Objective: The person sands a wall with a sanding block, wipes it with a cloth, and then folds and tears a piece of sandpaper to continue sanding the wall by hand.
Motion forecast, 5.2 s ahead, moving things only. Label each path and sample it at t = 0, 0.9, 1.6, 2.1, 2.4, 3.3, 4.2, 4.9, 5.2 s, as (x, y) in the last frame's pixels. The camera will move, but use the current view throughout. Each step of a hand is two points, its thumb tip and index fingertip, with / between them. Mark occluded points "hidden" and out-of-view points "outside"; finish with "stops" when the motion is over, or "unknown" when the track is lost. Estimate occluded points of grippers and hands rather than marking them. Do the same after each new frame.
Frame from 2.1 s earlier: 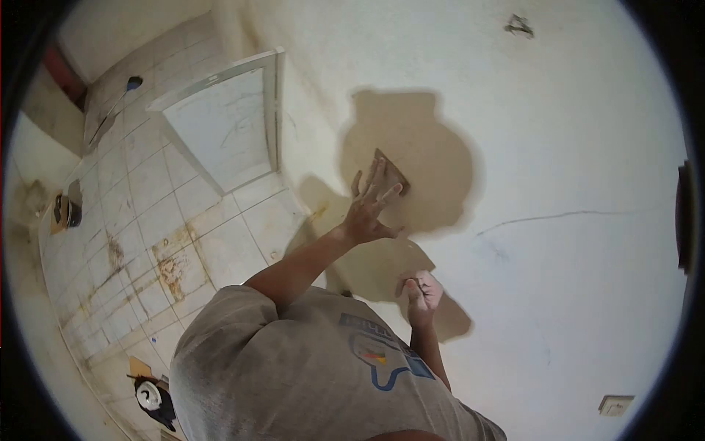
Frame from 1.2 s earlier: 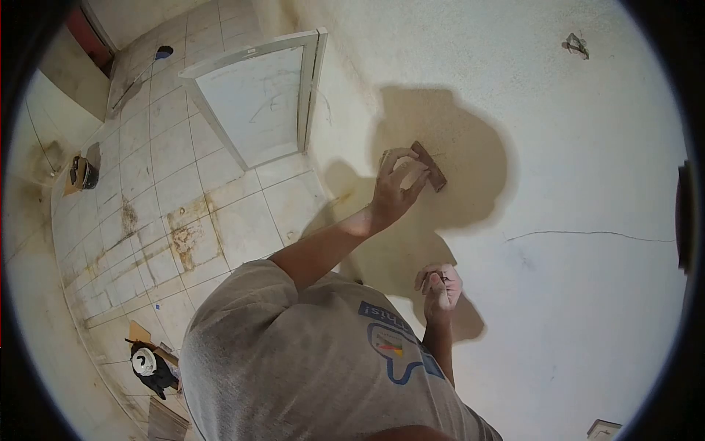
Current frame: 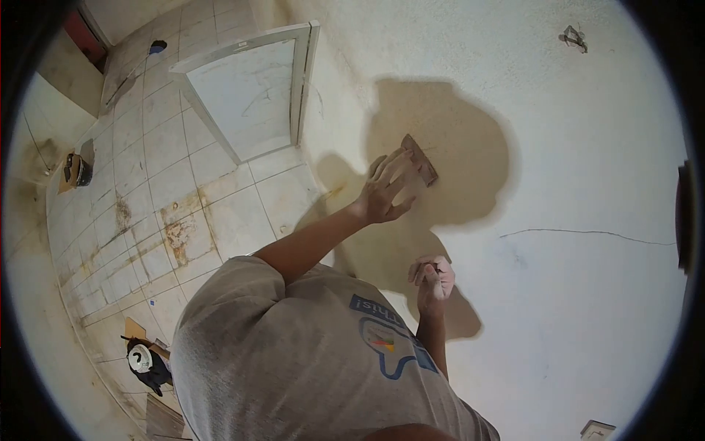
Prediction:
folded piece of sandpaper: (420, 160) (363, 115) (336, 32) (334, 37) (370, 88) (332, 33) (409, 202) (347, 280) (271, 246)
left hand: (414, 197)/(417, 167) (370, 144)/(360, 116) (356, 73)/(351, 63) (350, 61)/(347, 53) (374, 111)/(361, 88) (338, 39)/(350, 41) (417, 206)/(413, 199) (351, 283)/(340, 277) (285, 246)/(275, 230)
right hand: (428, 264)/(420, 263) (397, 248)/(389, 244) (392, 207)/(388, 215) (401, 188)/(400, 191) (372, 181)/(379, 173) (419, 245)/(417, 231) (420, 373)/(417, 352) (359, 323)/(388, 299) (259, 273)/(283, 226)

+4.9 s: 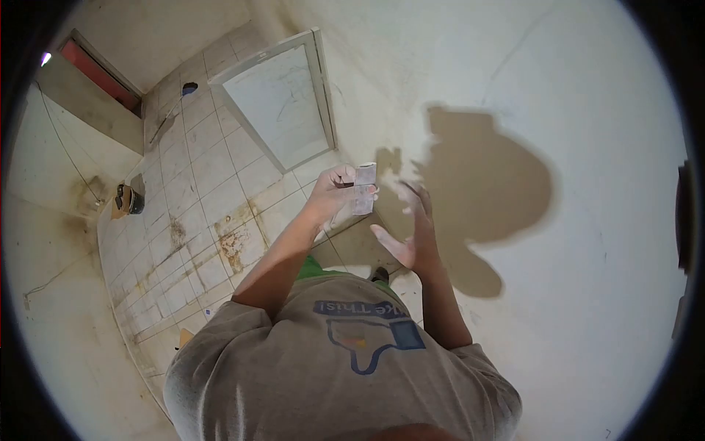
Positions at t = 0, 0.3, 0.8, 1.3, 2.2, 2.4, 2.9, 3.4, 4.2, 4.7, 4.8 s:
folded piece of sandpaper: (365, 189) (296, 167) (258, 124) (302, 81) (346, 49) (335, 60) (321, 68) (313, 62) (333, 72) stops
left hand: (370, 192)/(357, 186) (310, 171)/(300, 160) (270, 126)/(272, 123) (300, 89)/(315, 82) (341, 58)/(355, 56) (343, 68)/(349, 67) (335, 70)/(339, 77) (324, 65)/(327, 73) (339, 70)/(344, 81) (344, 73)/(349, 79) (343, 74)/(349, 79)
right hand: (380, 224)/(398, 186) (286, 190)/(300, 137) (245, 142)/(266, 100) (284, 93)/(315, 69) (323, 50)/(365, 33) (316, 61)/(355, 42) (296, 71)/(344, 65) (289, 66)/(328, 49) (309, 74)/(351, 65) stops

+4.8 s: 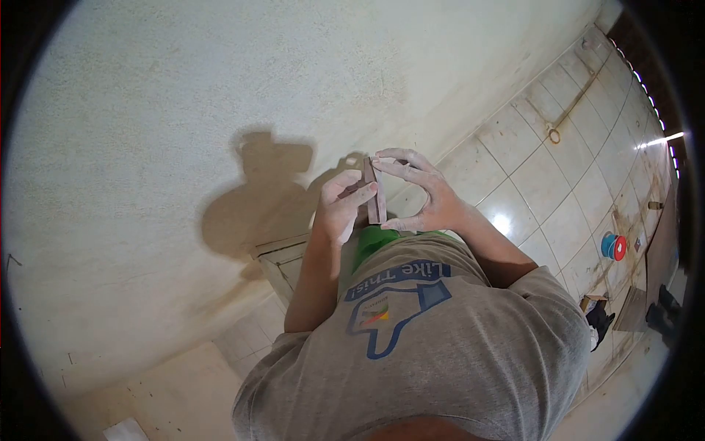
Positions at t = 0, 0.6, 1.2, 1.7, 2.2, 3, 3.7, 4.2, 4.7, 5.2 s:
folded piece of sandpaper: (374, 191) (372, 196) (367, 201) (403, 101) (393, 107) (445, 79) (353, 126) (377, 100) (406, 79) (426, 66)
left hand: (370, 183)/(373, 176) (376, 195)/(376, 190) (371, 198)/(364, 191) (303, 179)/(327, 173) (335, 177)/(357, 178) (318, 203)/(335, 206) (325, 205)/(340, 205) (327, 211)/(340, 211) (348, 213)/(353, 204) (322, 218)/(336, 220)
right hand: (389, 224)/(376, 164) (385, 221)/(372, 168) (373, 228)/(367, 171) (402, 117)/(418, 88) (388, 121)/(403, 96) (440, 69)/(449, 78) (350, 131)/(367, 135) (372, 106)/(380, 114) (415, 84)/(409, 88) (430, 77)/(438, 96)

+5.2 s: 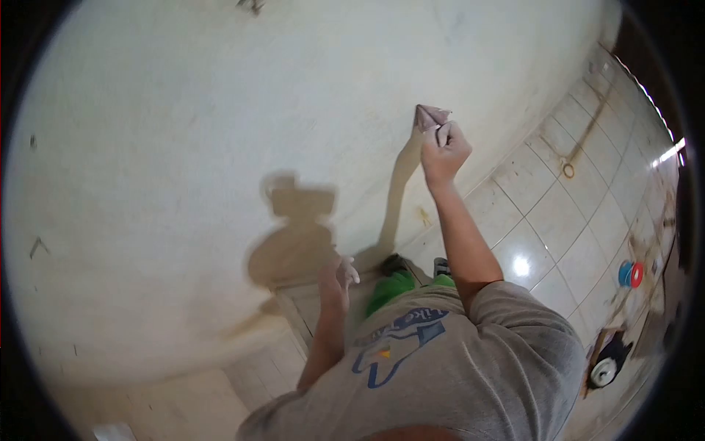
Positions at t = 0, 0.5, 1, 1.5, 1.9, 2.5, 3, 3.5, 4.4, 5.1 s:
folded piece of sandpaper: (431, 117) (399, 195) (406, 229) (385, 224) (374, 232) (402, 242) (403, 236) (409, 200) (401, 228) (392, 237)
left hand: (337, 258)/(350, 260) (372, 233)/(355, 216) (413, 238)/(407, 212) (391, 238)/(380, 216) (369, 225)/(378, 228) (398, 237)/(408, 230) (394, 239)/(405, 230) (411, 197)/(412, 192) (403, 228)/(410, 223) (395, 237)/(401, 234)
right hand: (435, 127)/(442, 145) (410, 186)/(400, 189) (425, 222)/(393, 210) (415, 222)/(386, 209) (388, 269)/(394, 205) (409, 273)/(406, 211) (414, 271)/(408, 205) (419, 238)/(429, 174) (396, 254)/(391, 201) (400, 252)/(390, 204)

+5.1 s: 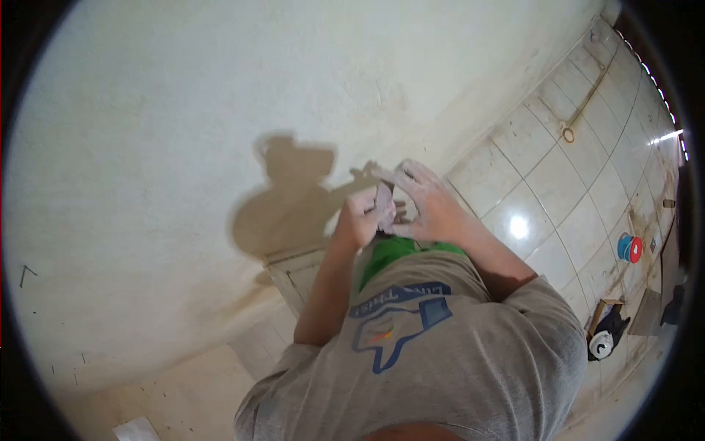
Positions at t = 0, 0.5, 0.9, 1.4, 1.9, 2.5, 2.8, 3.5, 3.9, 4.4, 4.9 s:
folded piece of sandpaper: (384, 206) (406, 104) (377, 128) (376, 121) (371, 138) (416, 109) (359, 173) (421, 214) (417, 207) (378, 222) (410, 109)
left hand: (388, 205)/(395, 201) (361, 187)/(376, 188) (360, 195)/(372, 196) (352, 199)/(361, 199) (357, 209)/(362, 205) (351, 208)/(358, 205) (345, 206)/(346, 204) (419, 211)/(424, 211) (419, 212)/(421, 209) (372, 217)/(374, 211) (341, 214)/(347, 209)
right hand: (393, 223)/(380, 170) (407, 123)/(422, 101) (370, 136)/(388, 124) (370, 139)/(379, 115) (368, 151)/(376, 135) (416, 112)/(422, 112) (364, 191)/(381, 181) (421, 241)/(429, 164) (416, 247)/(422, 175) (381, 239)/(365, 187) (416, 119)/(418, 93)

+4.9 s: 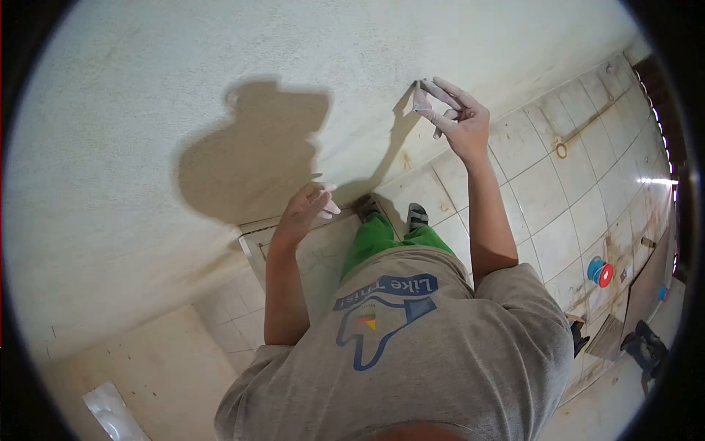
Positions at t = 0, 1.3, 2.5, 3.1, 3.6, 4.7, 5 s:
folded piece of sandpaper: (423, 98) (443, 97) (349, 141) (395, 99) (454, 76) (444, 96) (434, 95)
left hand: (328, 195)/(334, 190) (349, 210)/(355, 216) (350, 227)/(356, 231) (313, 202)/(328, 204) (333, 215)/(351, 221) (330, 218)/(342, 219) (324, 214)/(336, 214)
right hand: (428, 110)/(435, 83) (436, 101)/(446, 94) (344, 159)/(355, 122) (382, 96)/(406, 83) (418, 71)/(432, 66) (420, 97)/(441, 91) (424, 114)/(442, 103)

